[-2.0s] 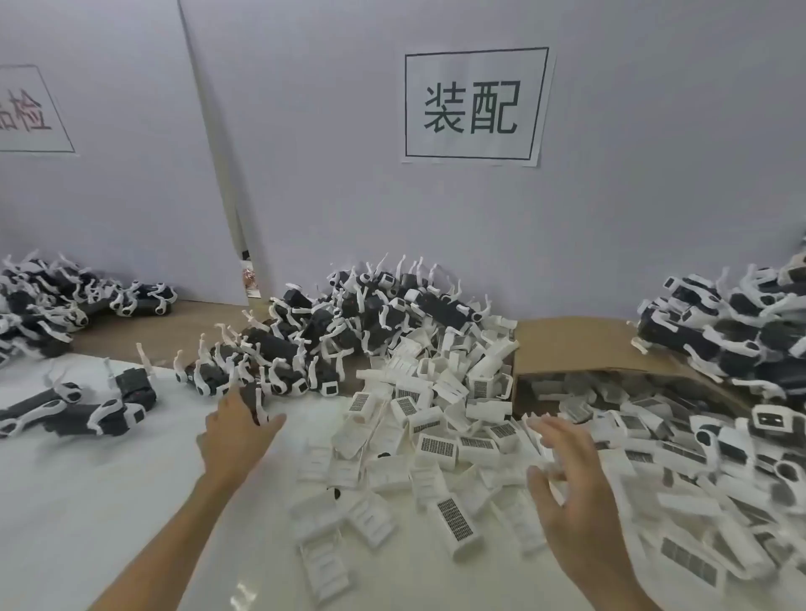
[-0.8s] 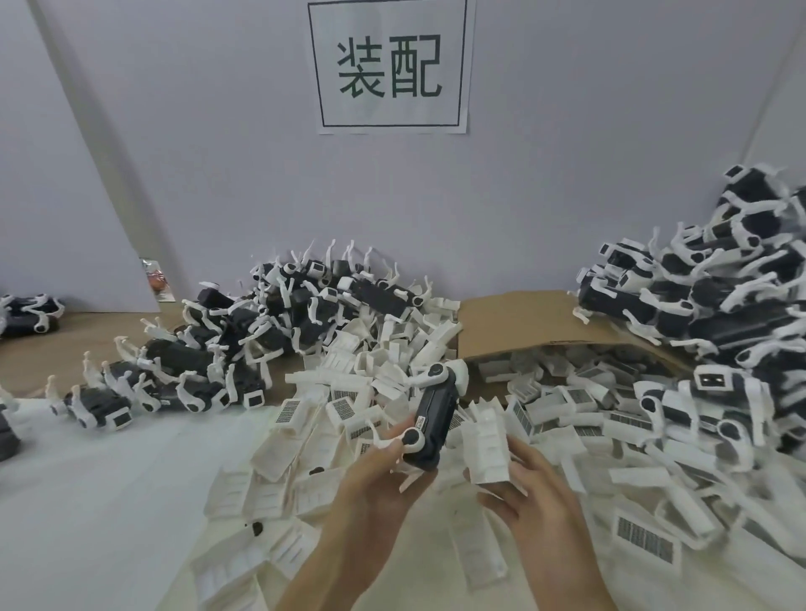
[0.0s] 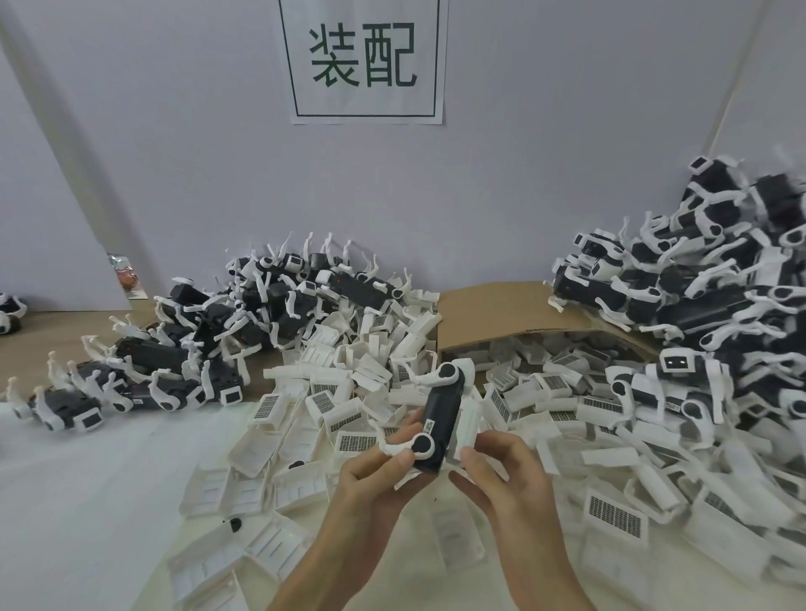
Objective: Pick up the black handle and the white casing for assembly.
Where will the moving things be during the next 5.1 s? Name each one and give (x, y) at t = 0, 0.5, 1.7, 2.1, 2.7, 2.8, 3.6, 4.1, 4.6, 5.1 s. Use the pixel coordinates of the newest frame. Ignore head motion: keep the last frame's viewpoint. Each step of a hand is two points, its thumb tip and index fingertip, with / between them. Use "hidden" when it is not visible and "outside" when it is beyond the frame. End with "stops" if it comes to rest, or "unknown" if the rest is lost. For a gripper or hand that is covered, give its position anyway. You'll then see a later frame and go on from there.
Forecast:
black handle with white legs: (440, 420) (448, 430) (461, 441) (452, 450) (446, 462) (445, 459) (724, 133) hidden hidden hidden
white casing with black grid: (469, 428) (467, 427) (467, 443) (448, 454) (439, 464) (436, 463) (740, 117) hidden hidden hidden
white casing with black grid: hidden hidden hidden hidden hidden hidden hidden (489, 456) (498, 470) (500, 466)
left hand: (419, 450)/(435, 437) (439, 456)/(447, 436) (448, 466)/(449, 425) (445, 470)/(438, 429) (445, 492)/(439, 467) (435, 487)/(428, 465) (359, 431)/(382, 434) (403, 447)/(415, 450) (395, 318)/(380, 284) (372, 325)/(363, 313)
right hand: (465, 458)/(467, 445) (477, 445)/(469, 442) (462, 462)/(504, 404) (451, 461)/(475, 421) (462, 463)/(473, 422) (466, 463)/(470, 421) (760, 151)/(695, 197) (474, 453)/(472, 415) (483, 513)/(476, 475) (490, 456)/(480, 454)

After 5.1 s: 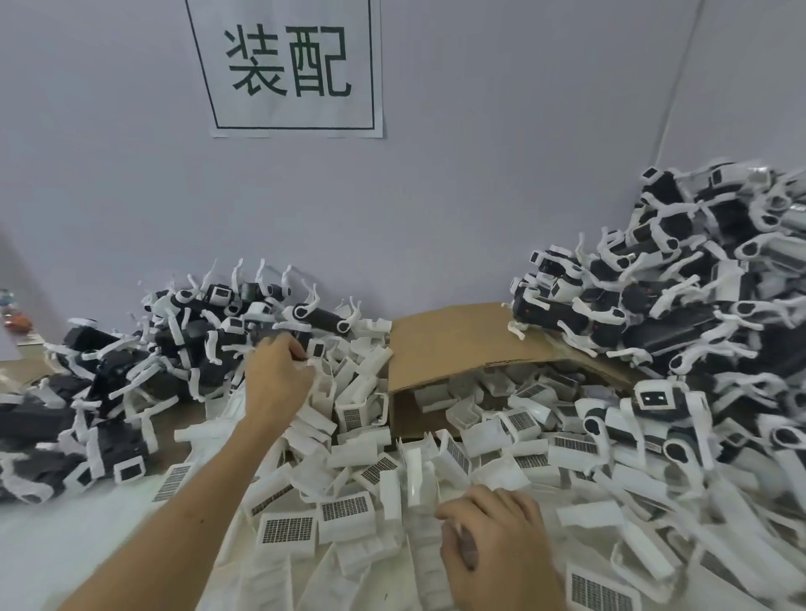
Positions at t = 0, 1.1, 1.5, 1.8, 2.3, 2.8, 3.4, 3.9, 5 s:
black handle with white legs: (285, 338) (324, 487) (346, 506) (354, 546) (380, 568) (386, 551) (394, 593) (367, 598) (385, 588)
white casing with black grid: (463, 544) (436, 528) (438, 529) (428, 525) (436, 529) (506, 508) (451, 537) (428, 550) (405, 537)
left hand: (310, 366)/(300, 353) (248, 477)/(288, 488) (286, 507)/(327, 492) (345, 571)/(360, 486) (398, 562)/(389, 511) (362, 528)/(392, 518) (403, 551)/(428, 535) (417, 550)/(410, 539) (400, 561)/(385, 497)
right hand: (451, 532)/(439, 529) (452, 525)/(437, 488) (433, 550)/(445, 482) (431, 547)/(453, 486) (438, 531)/(451, 493) (482, 521)/(522, 478) (448, 560)/(420, 494) (425, 583)/(384, 509) (411, 570)/(454, 471)

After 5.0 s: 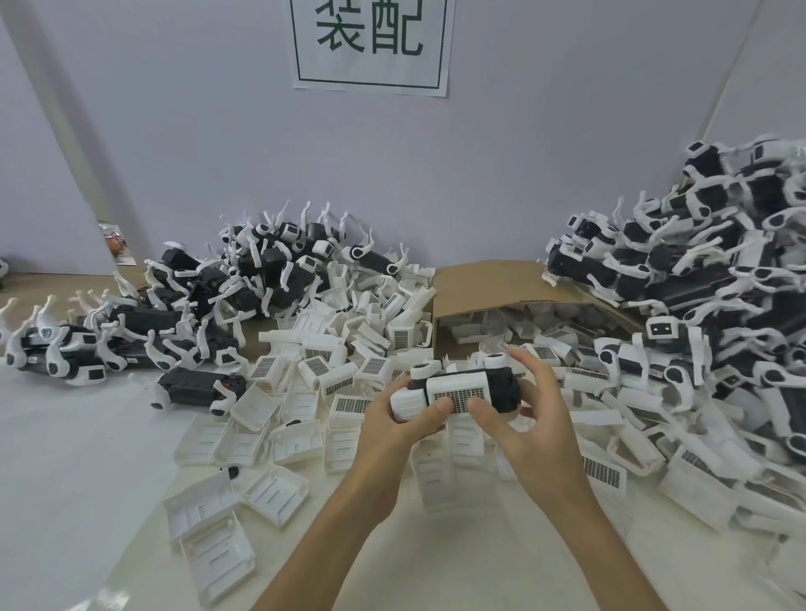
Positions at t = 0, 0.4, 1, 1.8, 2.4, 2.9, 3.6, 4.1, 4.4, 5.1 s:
black handle with white legs: (456, 393) (462, 397) (462, 398) (465, 397) (472, 406) (468, 407) (458, 386) (438, 378) (434, 386) (435, 387)
white casing with black grid: (457, 393) (462, 397) (464, 399) (469, 400) (478, 408) (475, 409) (464, 390) (445, 389) (441, 393) (441, 395)
left hand: (454, 405)/(439, 376) (460, 397)/(431, 377) (464, 409)/(445, 367) (472, 410)/(455, 373) (474, 415)/(462, 378) (467, 412)/(455, 385) (482, 404)/(475, 383) (456, 391)/(451, 370) (454, 401)/(451, 377) (459, 399)/(458, 383)
right hand: (465, 404)/(498, 352) (464, 406)/(499, 352) (470, 412)/(497, 353) (475, 411)/(500, 357) (483, 404)/(493, 373) (480, 398)/(491, 384) (475, 395)/(486, 381) (472, 401)/(467, 372) (457, 408)/(448, 390) (455, 408)/(443, 390)

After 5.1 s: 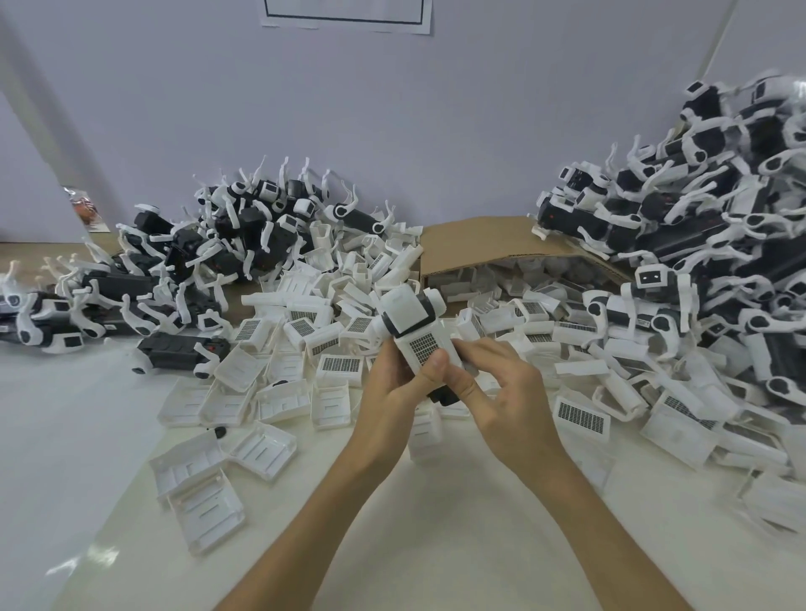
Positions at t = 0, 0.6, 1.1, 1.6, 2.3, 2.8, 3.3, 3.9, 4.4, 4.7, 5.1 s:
black handle with white legs: (419, 340) (420, 351) (438, 341) (436, 357) (434, 364) (384, 356) (432, 359) (423, 358) (421, 356) (413, 360) (422, 358)
white casing with black grid: (426, 348) (427, 362) (447, 349) (458, 364) (452, 369) (453, 347) (459, 348) (438, 355) (434, 352) (429, 356) (444, 359)
left hand: (444, 350)/(443, 336) (439, 347)/(451, 337) (425, 333)/(448, 331) (448, 343)/(430, 318) (436, 355)/(428, 321) (351, 320)/(377, 326) (415, 335)/(421, 333) (410, 334)/(419, 330) (410, 330)/(420, 329) (419, 338)/(418, 331) (428, 342)/(411, 328)
right hand: (440, 360)/(429, 343) (438, 353)/(422, 344) (459, 337)/(460, 319) (424, 374)/(439, 339) (425, 386)/(434, 343) (432, 377)/(447, 322) (443, 357)/(472, 350) (435, 368)/(444, 346) (436, 363)/(441, 347) (428, 368)/(434, 347) (424, 370)/(445, 352)

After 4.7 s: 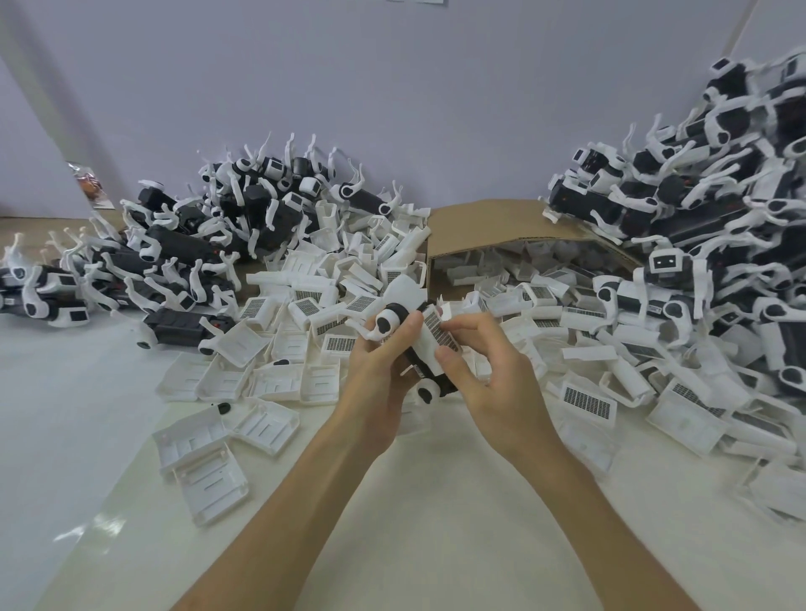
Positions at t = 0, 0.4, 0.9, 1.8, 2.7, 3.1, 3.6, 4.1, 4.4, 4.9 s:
black handle with white legs: (419, 340) (428, 338) (435, 338) (437, 337) (439, 327) (441, 325) (443, 319) (439, 313) (419, 322) (421, 327)
white casing with black grid: (436, 336) (450, 339) (455, 334) (456, 328) (448, 321) (446, 320) (450, 316) (445, 313) (422, 328) (424, 333)
left hand: (426, 317)/(424, 312) (435, 321)/(418, 308) (435, 326)/(424, 311) (437, 323)/(423, 314) (432, 328)/(425, 307) (430, 324)/(428, 302) (427, 320)/(432, 296) (458, 316)/(435, 286) (432, 306)/(453, 307) (438, 317)/(458, 311)
right hand: (434, 348)/(440, 327) (430, 351)/(452, 333) (449, 351)/(465, 339) (442, 341)/(470, 325) (457, 333)/(462, 322) (470, 330)/(463, 317) (475, 328)/(455, 319) (465, 327)/(451, 310) (438, 343)/(440, 308) (436, 349)/(464, 320)

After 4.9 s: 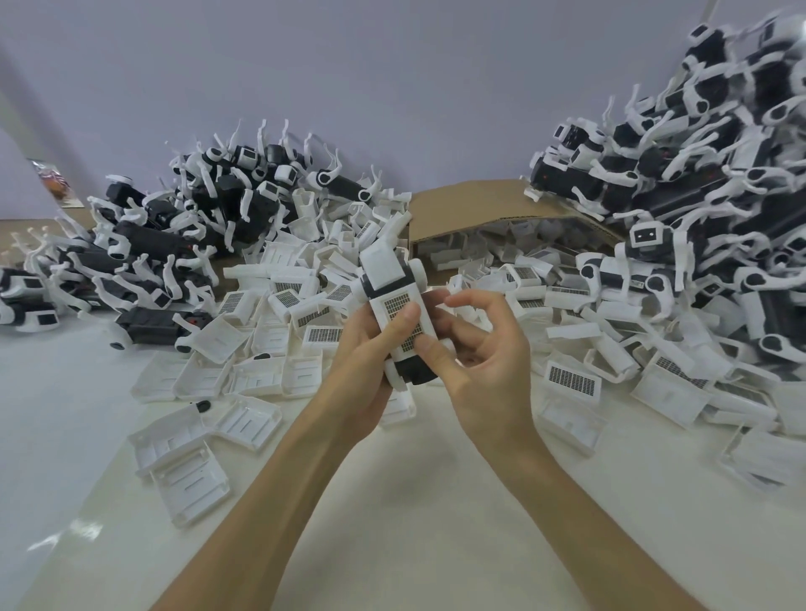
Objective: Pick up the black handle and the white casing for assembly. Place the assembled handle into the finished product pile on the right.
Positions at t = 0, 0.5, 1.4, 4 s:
black handle with white legs: (399, 312) (415, 319) (434, 326) hidden
white casing with black grid: (403, 319) (419, 324) (436, 331) hidden
left hand: (416, 301)/(438, 294) (412, 295)/(433, 285) (462, 351)/(454, 307) (261, 166)/(230, 155)
right hand: (415, 334)/(443, 303) (406, 332)/(430, 296) (451, 298)/(443, 288) unknown

